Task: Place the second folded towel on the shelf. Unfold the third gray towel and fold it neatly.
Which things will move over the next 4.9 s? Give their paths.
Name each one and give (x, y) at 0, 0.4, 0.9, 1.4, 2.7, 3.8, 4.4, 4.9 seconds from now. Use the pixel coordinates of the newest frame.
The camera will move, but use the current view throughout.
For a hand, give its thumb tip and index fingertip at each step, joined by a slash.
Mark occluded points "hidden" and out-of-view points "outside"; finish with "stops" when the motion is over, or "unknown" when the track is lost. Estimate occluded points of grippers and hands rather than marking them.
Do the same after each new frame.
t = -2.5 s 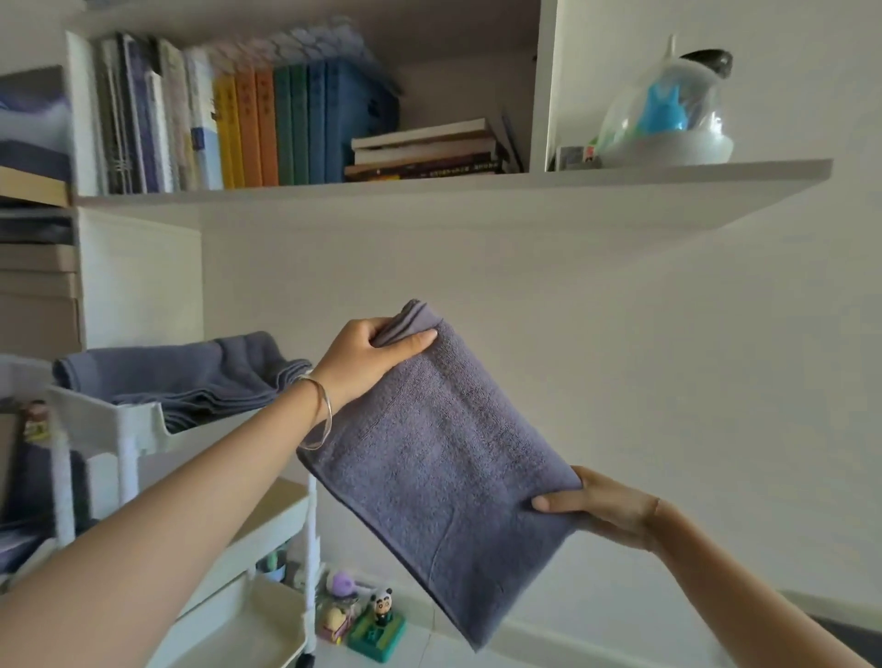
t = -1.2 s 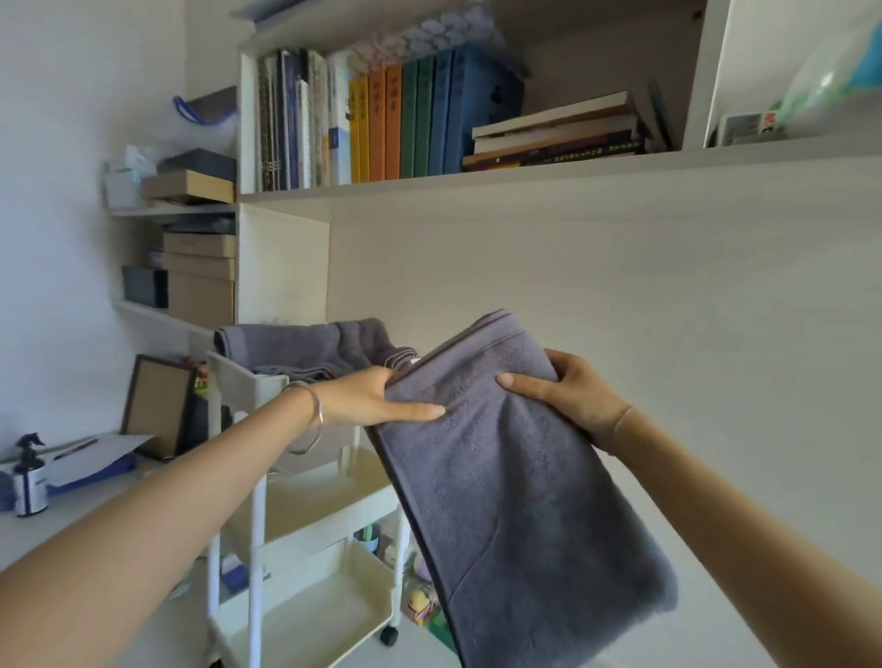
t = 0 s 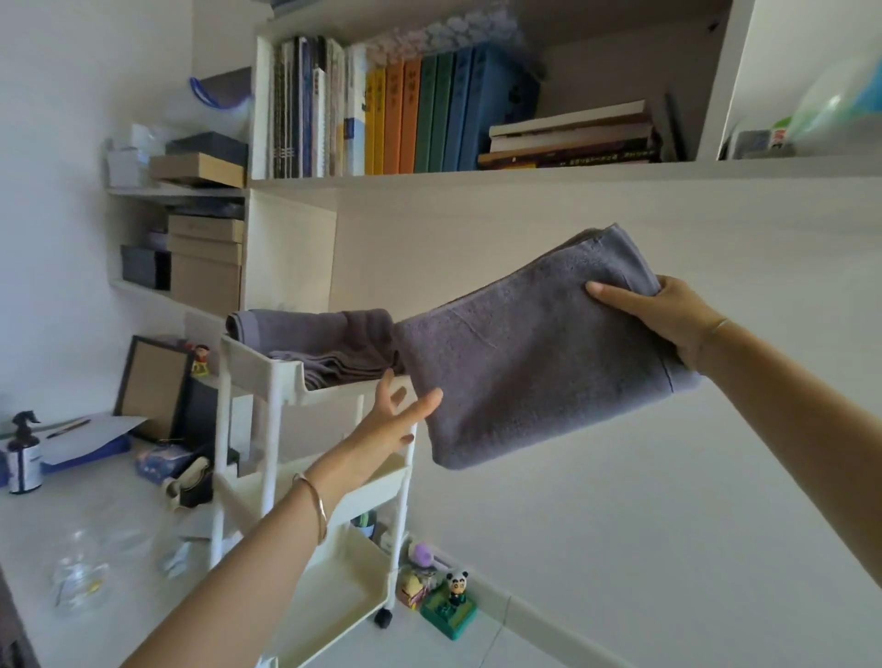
folded gray towel: (544, 351) (581, 337) (461, 351) (354, 312) (359, 324) hidden hidden hidden
left hand: (436, 387)/(397, 365) (472, 364)/(491, 376) (397, 312)/(385, 319) (298, 262)/(283, 278) (371, 311)/(350, 310) outside outside outside
right hand: (586, 284)/(612, 294) (646, 279)/(646, 296) (506, 290)/(517, 313) (387, 267)/(399, 284) (420, 310)/(413, 312) outside outside outside

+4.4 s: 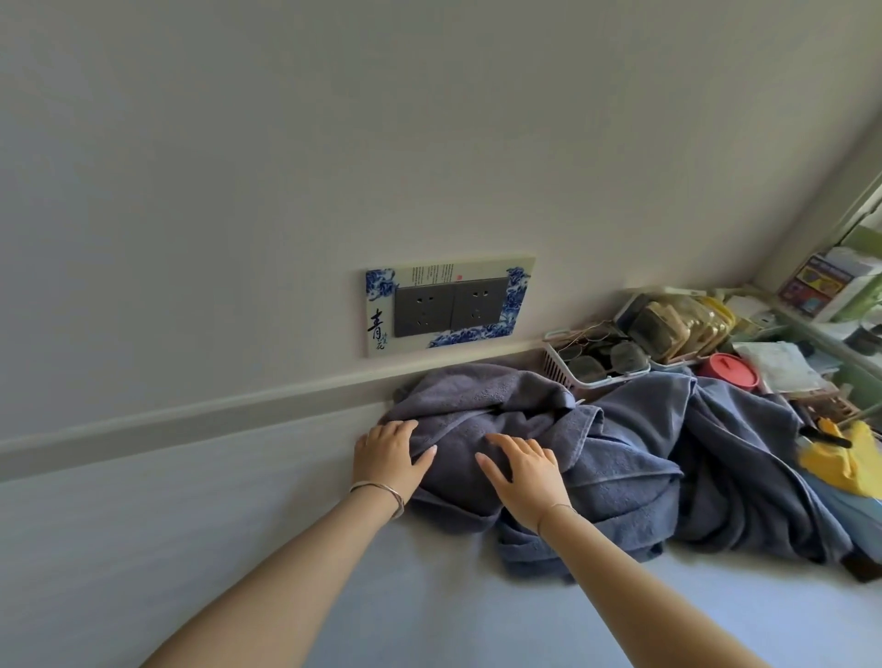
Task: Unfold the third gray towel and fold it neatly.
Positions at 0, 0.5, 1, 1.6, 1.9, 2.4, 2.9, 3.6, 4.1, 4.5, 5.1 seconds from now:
long gray towel with white tag: (469, 438) (472, 443) (455, 460) (324, 456) hidden hidden outside (267, 642) (397, 600) (439, 592) (467, 578)
left hand: (437, 441)/(416, 417) (427, 394)/(424, 392) (430, 368)/(430, 379) (191, 166)/(223, 188) unknown
right hand: (480, 450)/(488, 429) (467, 421)/(482, 381) (441, 415)/(462, 397) (382, 246)/(433, 279) unknown

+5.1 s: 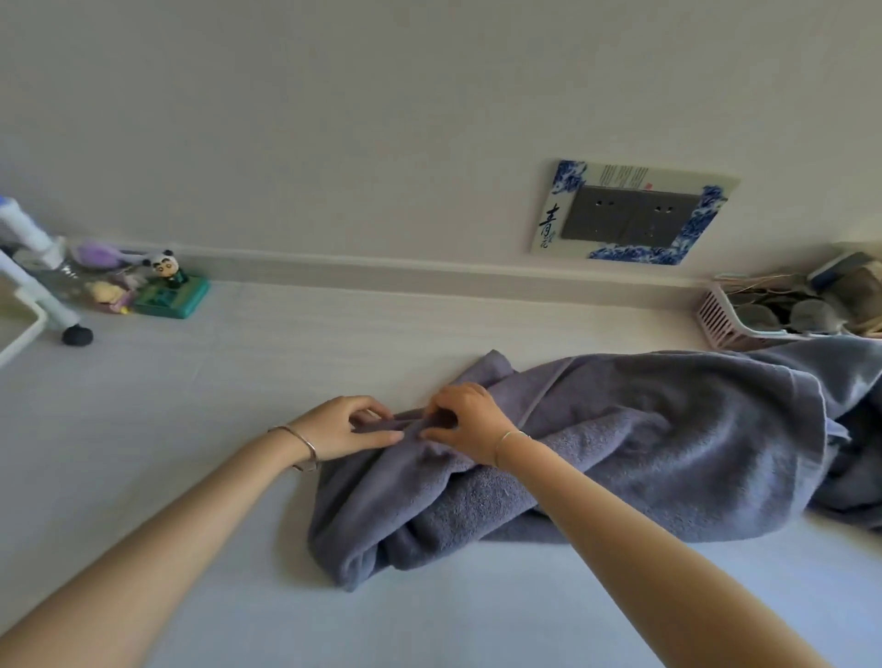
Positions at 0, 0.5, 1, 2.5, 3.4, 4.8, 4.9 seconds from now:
long gray towel with white tag: (586, 448) (588, 453) (602, 464) (419, 485) (364, 477) (121, 486) outside
left hand: (402, 439)/(393, 423) (391, 463)/(383, 434) (394, 367)/(388, 384) (214, 418)/(226, 415) (166, 418)/(153, 394) outside outside
right hand: (420, 430)/(429, 414) (391, 492)/(390, 441) (459, 371)/(471, 356) (212, 358)/(217, 396) (264, 396)/(282, 393) outside/(62, 276) outside

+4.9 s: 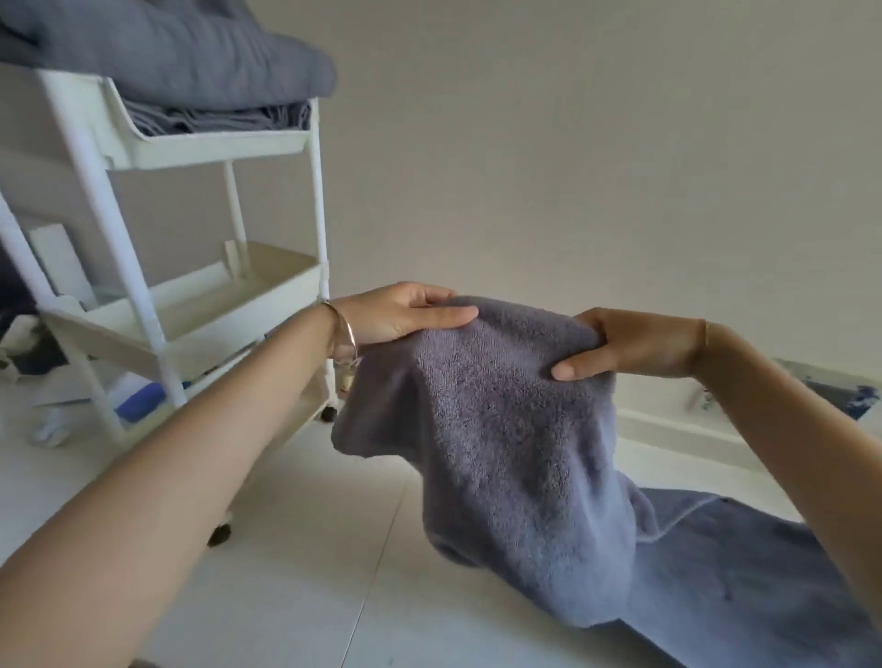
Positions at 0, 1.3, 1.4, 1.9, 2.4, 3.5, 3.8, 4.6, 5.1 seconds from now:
long gray towel with white tag: (593, 516) (588, 634) (587, 628) (583, 639) (573, 606) (564, 623) (545, 634) (526, 617) (511, 601)
left hand: (471, 321)/(483, 331) (569, 506)/(561, 505) (585, 521)/(575, 515) (612, 542)/(586, 518) outside/(503, 611) (420, 457)/(414, 434) (405, 547)/(402, 512) (368, 464)/(376, 470) (404, 439)/(406, 424)
right hand: (555, 380)/(539, 379) (619, 505)/(620, 505) (634, 516)/(643, 514) (609, 543)/(603, 558) outside/(516, 626) (527, 459)/(534, 457) (471, 533)/(470, 516) (492, 462)/(490, 462) (469, 456)/(468, 445)

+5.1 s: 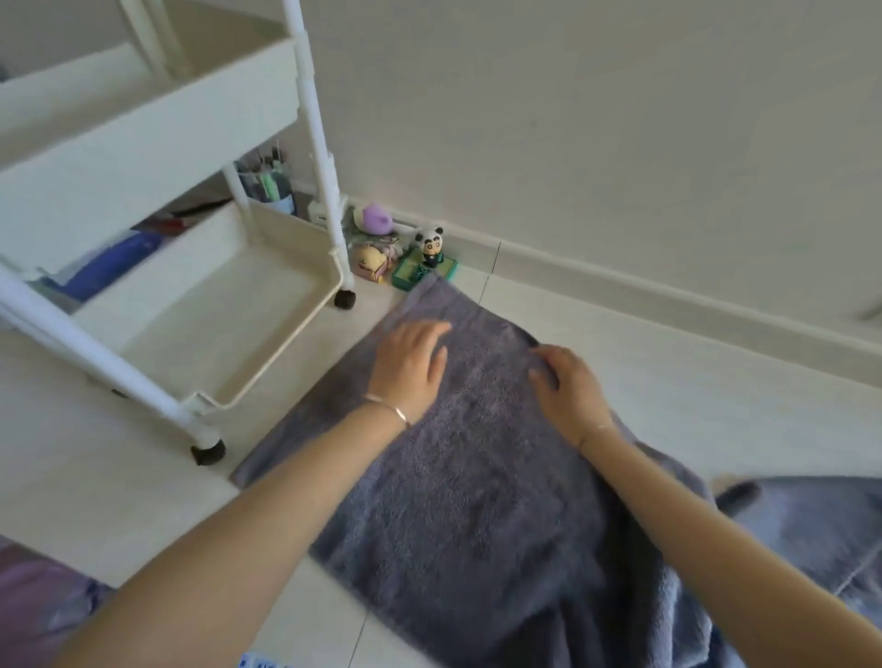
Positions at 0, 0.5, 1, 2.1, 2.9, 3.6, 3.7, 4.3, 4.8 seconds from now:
long gray towel with white tag: (565, 530) (606, 553) (606, 553) outside (787, 560) (796, 600) (812, 603) outside (690, 580)
left hand: (444, 348)/(446, 324) (443, 423)/(422, 380) (826, 523)/(810, 450) outside outside outside outside outside (843, 594)/(804, 562)
right hand: (532, 372)/(530, 355) (510, 451)/(501, 404) outside outside outside outside outside outside outside

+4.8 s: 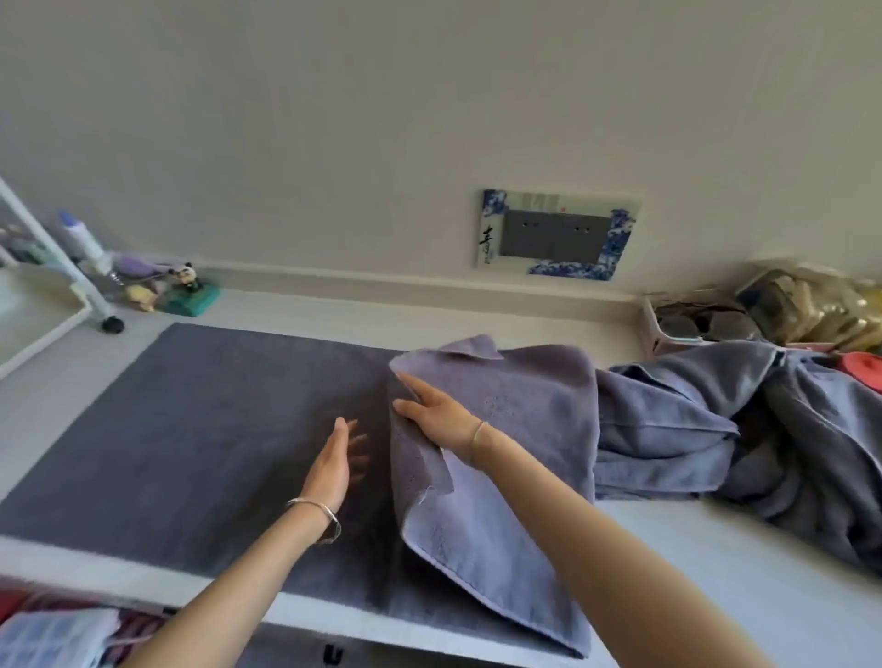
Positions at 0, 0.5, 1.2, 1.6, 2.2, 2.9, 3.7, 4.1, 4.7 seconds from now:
long gray towel with white tag: (372, 475) (347, 474) (347, 472) (349, 463) (188, 419) (190, 446) (222, 431) (226, 433) (214, 442)
left hand: (342, 415)/(362, 414) (326, 459)/(314, 454) (357, 455)/(345, 460) (371, 422)/(375, 424) (135, 324)/(157, 327) (54, 428)/(58, 431) (75, 428)/(80, 421) (80, 427)/(80, 425) (32, 496)/(14, 459)
right hand: (398, 402)/(388, 375) (418, 375)/(426, 361) (427, 364)/(443, 357) (414, 324)/(421, 325) (240, 206)/(240, 212) (164, 335)/(185, 327) (216, 322)/(225, 324) (207, 330)/(222, 322) (149, 403)/(151, 382)

